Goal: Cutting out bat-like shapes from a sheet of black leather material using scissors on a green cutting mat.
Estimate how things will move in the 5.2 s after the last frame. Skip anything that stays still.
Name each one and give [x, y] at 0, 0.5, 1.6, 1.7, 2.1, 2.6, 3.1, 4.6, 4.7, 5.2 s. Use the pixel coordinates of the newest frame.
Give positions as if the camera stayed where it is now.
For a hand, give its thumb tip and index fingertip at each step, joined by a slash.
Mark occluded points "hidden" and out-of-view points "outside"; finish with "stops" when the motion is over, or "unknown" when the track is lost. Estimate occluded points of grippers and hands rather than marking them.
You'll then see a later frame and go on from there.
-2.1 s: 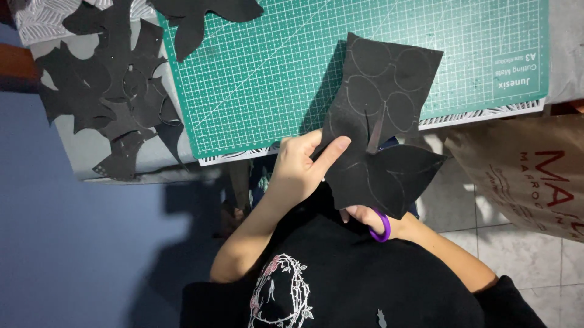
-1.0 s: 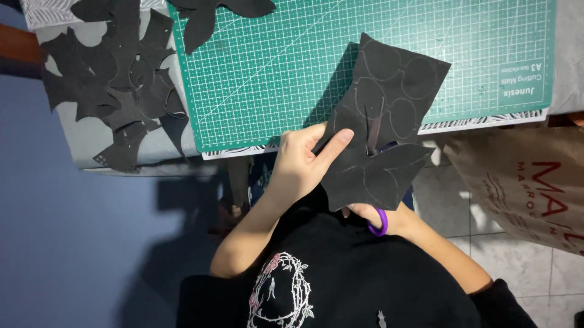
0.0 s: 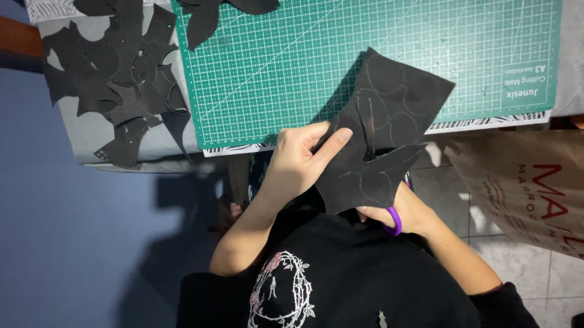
purple-handled scissors: [371, 153] [374, 158] [377, 168] [377, 168] [378, 170] [379, 166] [380, 165] [471, 104] [469, 105] [394, 171]
black leather piece with petal outlines: [358, 173] [351, 184] [343, 198] [343, 198] [339, 200] [337, 203] [333, 202] [373, 79] [356, 62] [357, 55]
black leather piece with circle outlines: [403, 98] [405, 107] [400, 122] [399, 122] [398, 122] [401, 120] [403, 120] [462, 83] stops
left hand: [347, 132]/[316, 165] [344, 135]/[312, 165] [347, 135]/[328, 164] [346, 135]/[330, 163] [345, 135]/[335, 161] [349, 137]/[341, 162] [346, 132]/[338, 154] [379, 132]/[374, 89] [379, 125]/[376, 94] [370, 126]/[351, 72]
right hand: [359, 204]/[369, 221] [363, 209]/[364, 203] [372, 214]/[364, 191] [373, 213]/[367, 195] [375, 215]/[373, 196] [378, 194]/[385, 198] [377, 205]/[383, 199] [409, 123]/[408, 124] [401, 124]/[404, 128] [371, 229]/[378, 201]

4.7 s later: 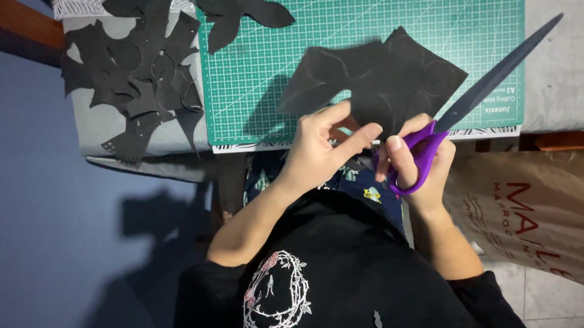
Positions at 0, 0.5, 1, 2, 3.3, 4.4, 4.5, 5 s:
purple-handled scissors: [451, 119] [388, 176] [385, 165] [394, 166] [395, 162] stops
black leather piece with petal outlines: [356, 80] [358, 73] [359, 72] [365, 72] [365, 73] [371, 80] [370, 80] [368, 85]
left hand: [375, 134]/[372, 108] [368, 133]/[353, 86] [371, 134]/[353, 88] [381, 130]/[367, 127] [382, 138]/[369, 134] [376, 136]/[358, 142] [376, 138]/[359, 139] [373, 137]/[351, 140]
right hand: [394, 135]/[396, 139] [369, 227]/[373, 206] [361, 214]/[366, 192] [368, 212]/[373, 193] [373, 210]/[380, 197] [380, 217]/[390, 202] [378, 218]/[391, 204] [384, 219]/[387, 198]

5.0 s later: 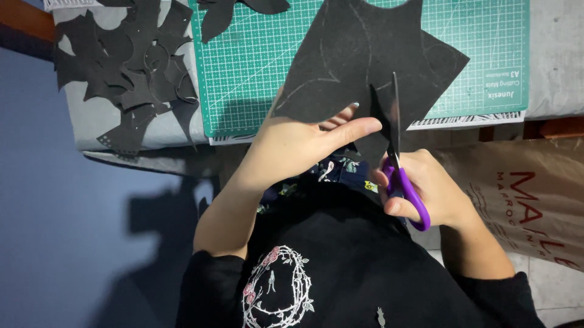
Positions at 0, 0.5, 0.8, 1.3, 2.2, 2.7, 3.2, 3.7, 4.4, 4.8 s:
purple-handled scissors: [396, 153] [397, 156] [394, 150] [394, 154] [458, 111] [475, 99] [399, 131] [402, 156] [405, 141] [407, 139]
black leather piece with petal outlines: [365, 73] [364, 77] [368, 80] [368, 82] [339, 91] [358, 128] [362, 104] [365, 103] [385, 115] [381, 112]
left hand: [371, 127]/[349, 132] [370, 130]/[353, 122] [374, 131]/[352, 131] [367, 131]/[344, 145] [383, 130]/[371, 129] [309, 128]/[354, 109] [372, 118]/[379, 115] [366, 115]/[365, 97] [391, 124]/[378, 130] [393, 122]/[376, 133]
right hand: [383, 212]/[386, 191] [386, 214]/[401, 194] [391, 210]/[392, 187] [384, 207]/[405, 190] [386, 145]/[396, 131] [412, 117]/[420, 114] [356, 140]/[370, 122] [381, 209]/[378, 181] [370, 183]/[385, 173] [368, 184]/[396, 183]

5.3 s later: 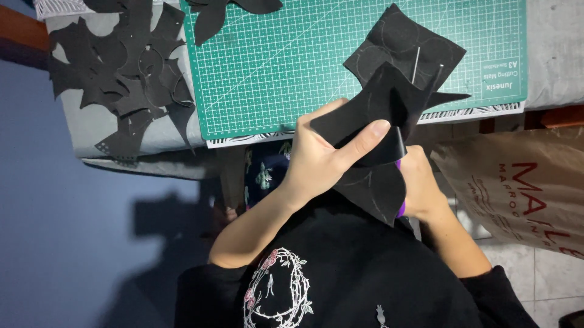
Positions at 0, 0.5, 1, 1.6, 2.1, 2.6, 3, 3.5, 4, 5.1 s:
purple-handled scissors: [402, 144] [404, 148] [405, 145] [410, 147] [410, 150] [411, 151] [411, 154] [411, 157] [412, 156] [406, 172]
black leather piece with petal outlines: [372, 118] [369, 119] [365, 125] [366, 131] [360, 136] [361, 137] [358, 140] [358, 144] [360, 146] [355, 161]
left hand: [388, 127]/[359, 146] [383, 129]/[356, 150] [381, 132]/[347, 152] [382, 134]/[353, 150] [379, 138]/[348, 152] [372, 144]/[343, 153] [367, 150]/[352, 150] [365, 156]/[352, 155] [367, 157]/[356, 155] [367, 170]/[346, 170]
right hand: [366, 181]/[401, 182] [377, 187]/[397, 184] [375, 184]/[401, 183] [378, 186]/[389, 181] [382, 187]/[394, 188] [382, 190]/[395, 186] [388, 193]/[398, 187] [388, 197]/[394, 190] [389, 196]/[396, 186] [377, 198]/[386, 206]

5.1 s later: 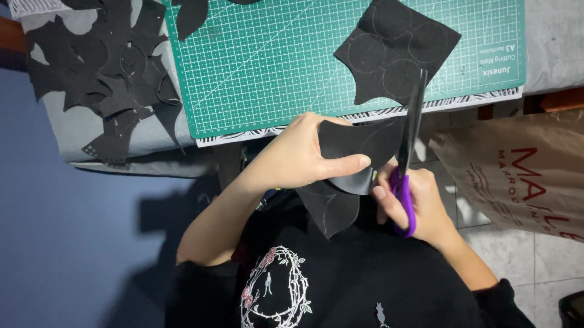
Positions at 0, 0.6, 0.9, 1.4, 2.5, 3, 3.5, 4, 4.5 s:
purple-handled scissors: [403, 164] [441, 108] [466, 100] [452, 106] [384, 153] [384, 152] [385, 153] [383, 153] [388, 149]
black leather piece with petal outlines: [351, 155] [348, 164] [373, 97] [358, 75] [346, 67] [345, 67] [354, 64] [357, 62] [365, 63]
left hand: [364, 163]/[342, 164] [332, 118]/[340, 138] [372, 161]/[365, 144] [377, 123]/[354, 113] [362, 119]/[353, 96] [366, 121]/[348, 102] [370, 130]/[348, 79] [366, 119]/[341, 73] [371, 126]/[347, 76]
right hand: [375, 191]/[384, 199] [401, 137]/[402, 134] [418, 114]/[415, 116] [394, 125]/[396, 125] [365, 210]/[373, 181] [363, 206]/[375, 187] stops

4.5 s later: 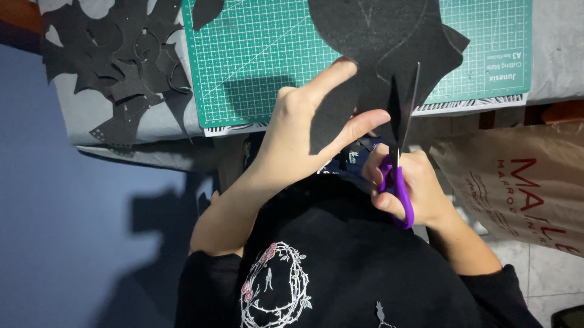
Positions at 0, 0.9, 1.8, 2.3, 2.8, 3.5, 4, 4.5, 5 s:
purple-handled scissors: [398, 149] [399, 151] [401, 149] [401, 147] [402, 151] [400, 146] [395, 147] [398, 143] [406, 129]
black leather piece with petal outlines: [383, 59] [388, 65] [403, 70] [411, 75] [408, 80] [422, 85] [413, 83] [423, 86] [418, 79]
left hand: [385, 122]/[364, 71] [381, 133]/[370, 78] [380, 126]/[378, 65] [380, 133]/[388, 59] [380, 133]/[391, 48] [382, 119]/[392, 33] [371, 164]/[381, 48] [386, 107]/[386, 98] [395, 109]/[394, 103]
right hand: [369, 201]/[380, 188] [376, 206]/[388, 192] [378, 206]/[391, 189] [388, 207]/[391, 184] [384, 207]/[400, 187] [379, 200]/[390, 184] [370, 186]/[378, 173] [372, 178]/[382, 172] [367, 171]/[372, 167]

